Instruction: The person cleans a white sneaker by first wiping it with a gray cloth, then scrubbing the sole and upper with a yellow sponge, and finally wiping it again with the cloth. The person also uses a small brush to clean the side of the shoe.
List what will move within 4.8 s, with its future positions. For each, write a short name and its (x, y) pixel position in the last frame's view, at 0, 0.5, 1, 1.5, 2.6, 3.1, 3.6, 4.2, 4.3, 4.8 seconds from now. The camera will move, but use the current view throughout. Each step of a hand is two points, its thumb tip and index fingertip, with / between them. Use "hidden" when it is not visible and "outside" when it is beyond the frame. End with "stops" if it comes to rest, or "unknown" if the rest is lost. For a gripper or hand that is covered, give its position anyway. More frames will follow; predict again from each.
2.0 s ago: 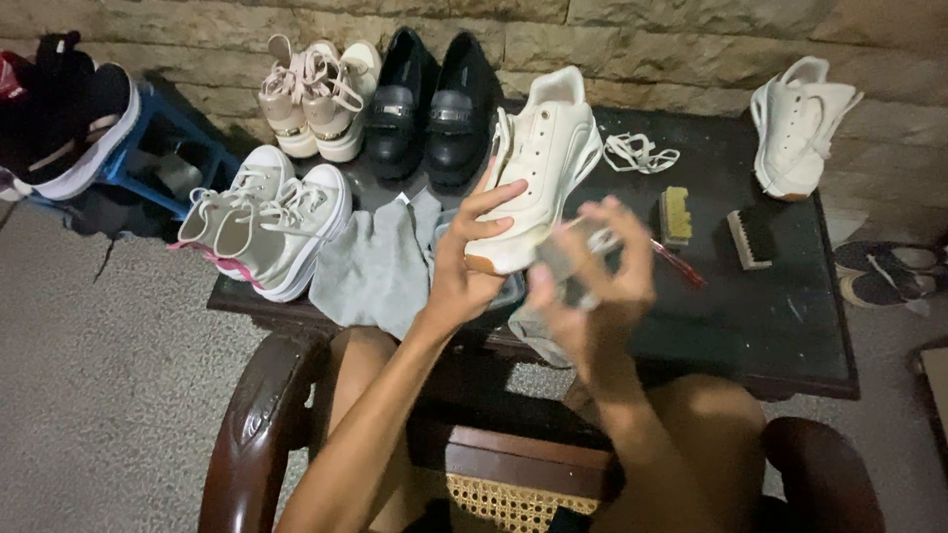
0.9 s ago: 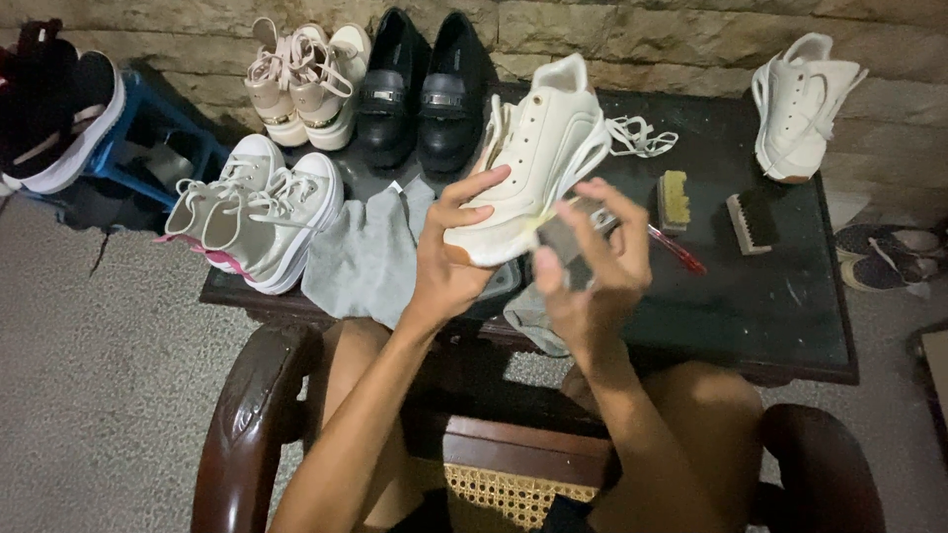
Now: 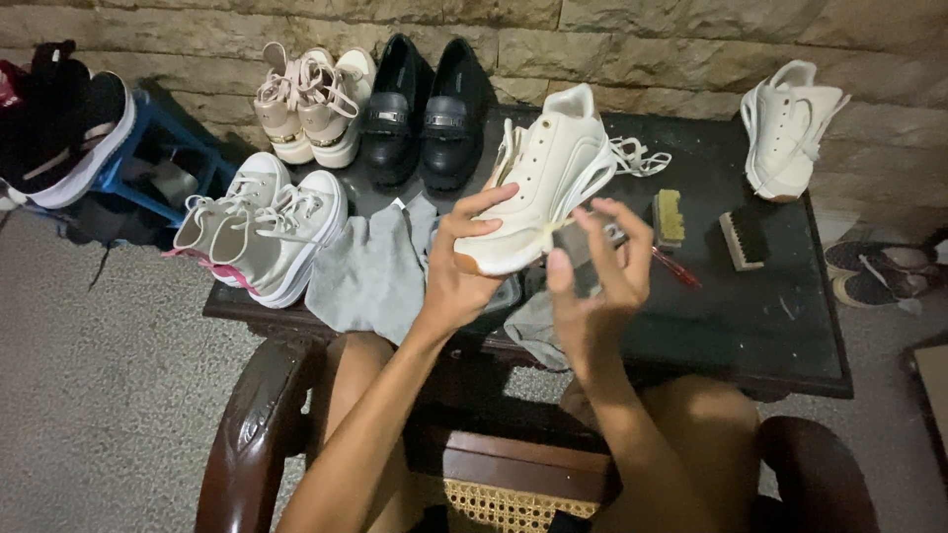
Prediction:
gray-backed scrub brush with yellow bristles: (585, 243) (586, 246) (553, 271) (549, 281) (584, 268) (566, 266) (575, 259) (578, 254) (553, 273) (561, 273)
left hand: (530, 252)/(494, 234) (528, 254)/(492, 233) (532, 259)/(500, 234) (538, 265)/(505, 239) (531, 272)/(502, 248) (532, 262)/(519, 238) (537, 258)/(519, 237) (538, 250)/(527, 229) (544, 258)/(528, 228) (538, 252)/(525, 234)
right hand: (559, 255)/(577, 212) (554, 253)/(572, 216) (516, 290)/(532, 254) (509, 298)/(525, 262) (539, 278)/(553, 244) (529, 278)/(544, 242) (535, 266)/(554, 235) (541, 261)/(558, 229) (513, 284)/(528, 251) (522, 287)/(537, 254)

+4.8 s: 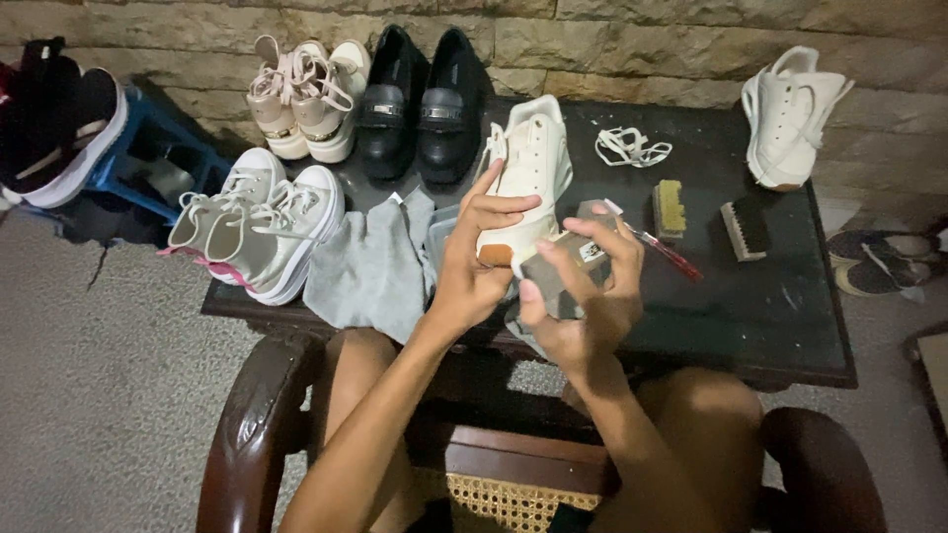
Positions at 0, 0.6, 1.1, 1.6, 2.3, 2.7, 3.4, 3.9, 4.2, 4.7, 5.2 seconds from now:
white sneaker: (529, 179) (542, 183) (548, 183) (552, 185) (541, 182) (533, 178) (542, 178) (543, 180) (541, 180) (538, 175) (544, 185)
gray-backed scrub brush with yellow bristles: (563, 264) (574, 259) (576, 256) (593, 243) (574, 248) (577, 249) (568, 251) (552, 262) (550, 262) (584, 231) (598, 229)
left hand: (539, 243)/(525, 224) (544, 252)/(522, 235) (539, 260)/(495, 230) (535, 267)/(483, 226) (533, 258)/(505, 230) (536, 254)/(521, 229) (528, 255)/(489, 222) (530, 259)/(497, 231) (532, 259)/(498, 229) (524, 258)/(478, 223) (530, 272)/(486, 229)
right hand: (522, 279)/(538, 244) (534, 274)/(554, 239) (540, 276)/(563, 235) (556, 250)/(577, 215) (534, 263)/(551, 224) (532, 271)/(546, 236) (536, 272)/(558, 227) (514, 282)/(529, 234) (511, 292)/(524, 241) (557, 238)/(576, 197) (568, 246)/(578, 206)

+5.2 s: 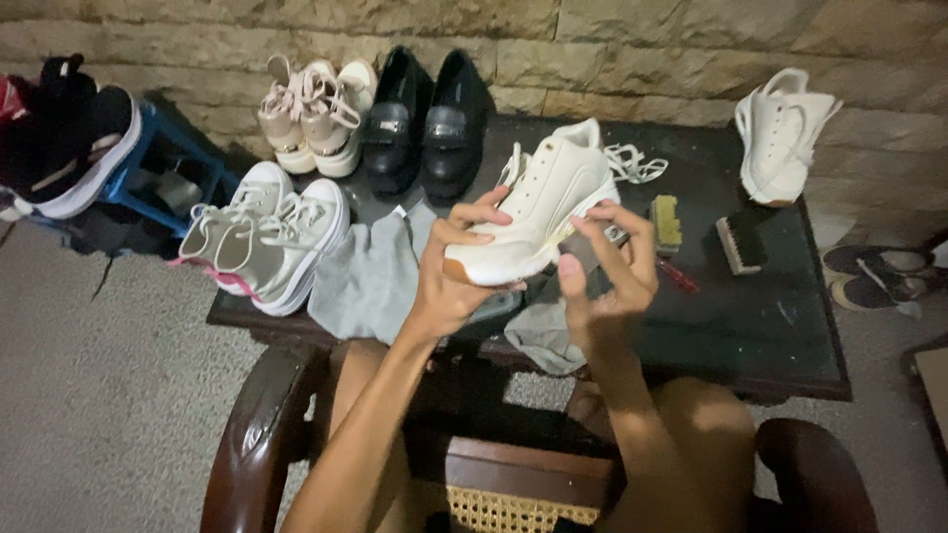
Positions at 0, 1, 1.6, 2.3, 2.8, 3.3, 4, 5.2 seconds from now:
gray-backed scrub brush with yellow bristles: (592, 244) (558, 267) (584, 247) (559, 272) (553, 280) (579, 257) (553, 276) (564, 271)
left hand: (527, 285)/(485, 244) (532, 265)/(517, 240) (533, 266)/(500, 236) (537, 278)/(504, 247) (537, 279)/(508, 248) (533, 265)/(500, 243) (531, 267)/(506, 245) (528, 274)/(499, 245)
right hand: (564, 261)/(573, 222) (523, 277)/(536, 246) (550, 253)/(571, 217) (517, 290)/(532, 258) (509, 295)/(518, 268) (549, 262)/(561, 231) (511, 290)/(523, 259) (521, 289)/(540, 250)

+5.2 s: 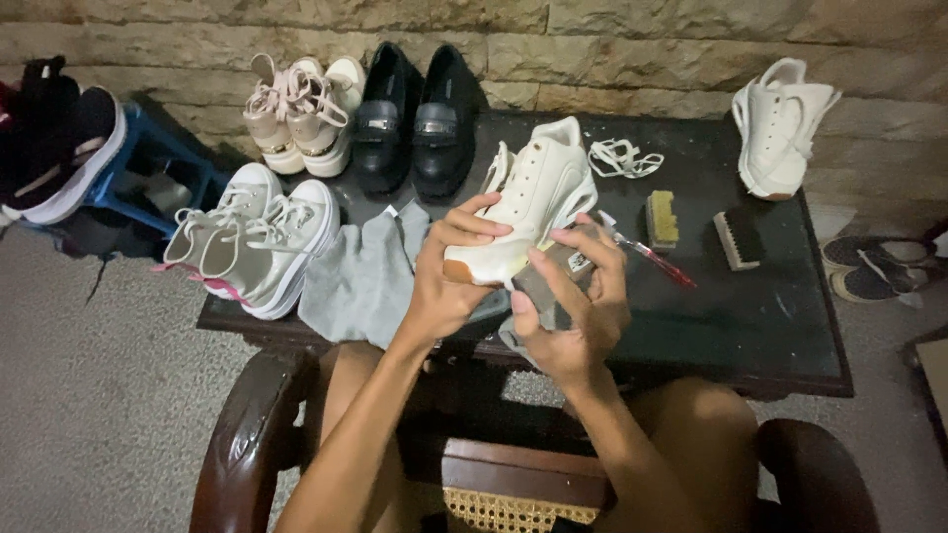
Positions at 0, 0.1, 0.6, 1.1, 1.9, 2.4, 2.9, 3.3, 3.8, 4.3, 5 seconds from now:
gray-backed scrub brush with yellow bristles: (555, 272) (573, 254) (565, 266) (563, 270) (579, 253) (555, 270) (548, 277) (583, 249) (557, 275) (566, 264) (577, 254)
left hand: (519, 274)/(489, 245) (521, 275)/(479, 243) (525, 280)/(478, 241) (527, 281)/(490, 245) (518, 273)/(495, 245) (524, 273)/(509, 247) (524, 267)/(505, 242) (521, 277)/(486, 244) (521, 277)/(495, 252) (520, 284)/(477, 243) (517, 282)/(472, 240)
right hand: (512, 291)/(530, 250) (543, 262)/(559, 225) (531, 281)/(551, 244) (530, 280)/(545, 246) (551, 257)/(558, 224) (521, 281)/(532, 244) (511, 291)/(529, 257) (558, 249)/(570, 219) (523, 289)/(536, 251) (532, 283)/(551, 246) (543, 262)/(555, 235)

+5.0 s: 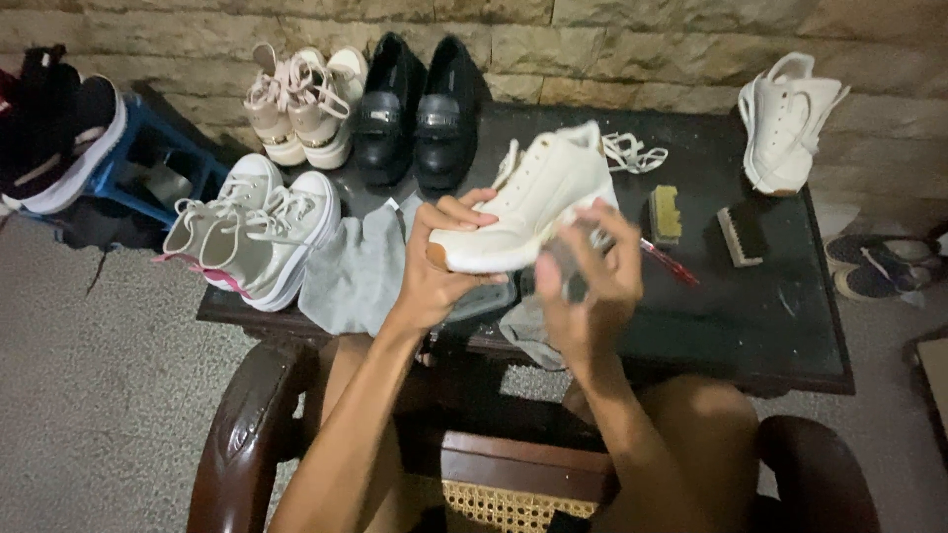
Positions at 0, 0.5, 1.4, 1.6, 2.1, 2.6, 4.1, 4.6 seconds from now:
white sneaker: (533, 200) (529, 199) (531, 191) (530, 195) (528, 198) (539, 203) (521, 192) (511, 194)
gray-backed scrub brush with yellow bristles: (576, 249) (551, 263) (572, 249) (569, 253) (582, 239) (569, 257) (582, 235) (619, 211)
left hand: (516, 278)/(470, 235) (518, 273)/(484, 240) (516, 270)/(469, 231) (508, 273)/(461, 234) (510, 280)/(468, 234) (539, 277)/(507, 241) (488, 260)/(438, 221) (483, 260)/(429, 224)
right hand: (542, 257)/(555, 230) (512, 269)/(523, 239) (539, 256)/(553, 227) (535, 257)/(540, 232) (555, 244)/(566, 212) (543, 265)/(555, 228) (543, 245)/(551, 225) (577, 212)/(596, 187)

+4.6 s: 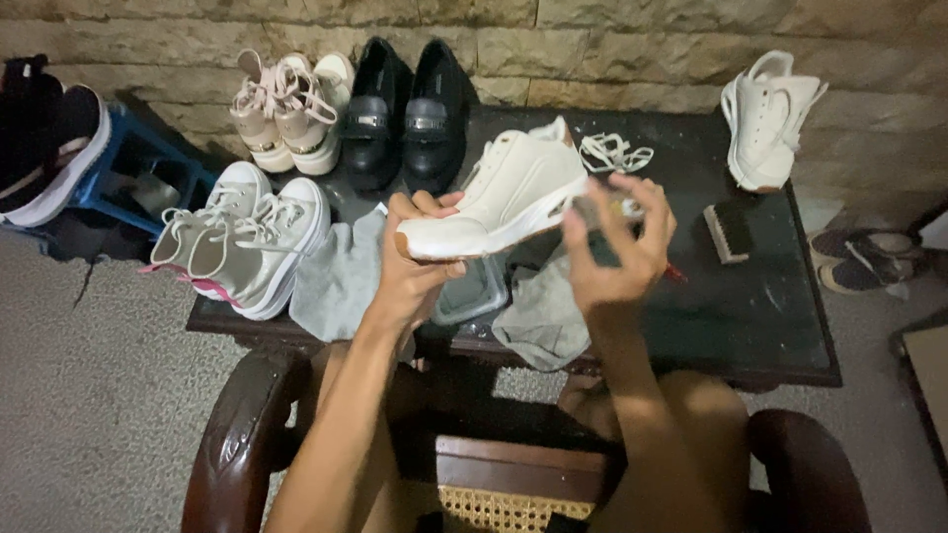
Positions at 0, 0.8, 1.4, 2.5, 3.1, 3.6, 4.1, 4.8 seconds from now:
white sneaker: (501, 195) (507, 192) (513, 198) (517, 208) (520, 205) (511, 202) (508, 195) (505, 194)
gray-backed scrub brush with yellow bristles: (607, 210) (625, 214) (626, 207) (562, 247) (554, 253) (549, 265) (538, 276) (557, 250)
left hand: (474, 261)/(420, 227) (471, 254)/(422, 227) (485, 268)/(434, 232) (493, 268)/(447, 232) (507, 274)/(463, 234) (501, 279)/(471, 248) (513, 272)/(499, 249) (512, 258)/(479, 234)
right hand: (566, 213)/(584, 187) (591, 204)/(604, 182) (590, 200)/(601, 177) (530, 261)/(531, 234) (521, 255)/(522, 227) (508, 276)/(511, 252) (499, 297)/(497, 269) (527, 251)/(534, 223)

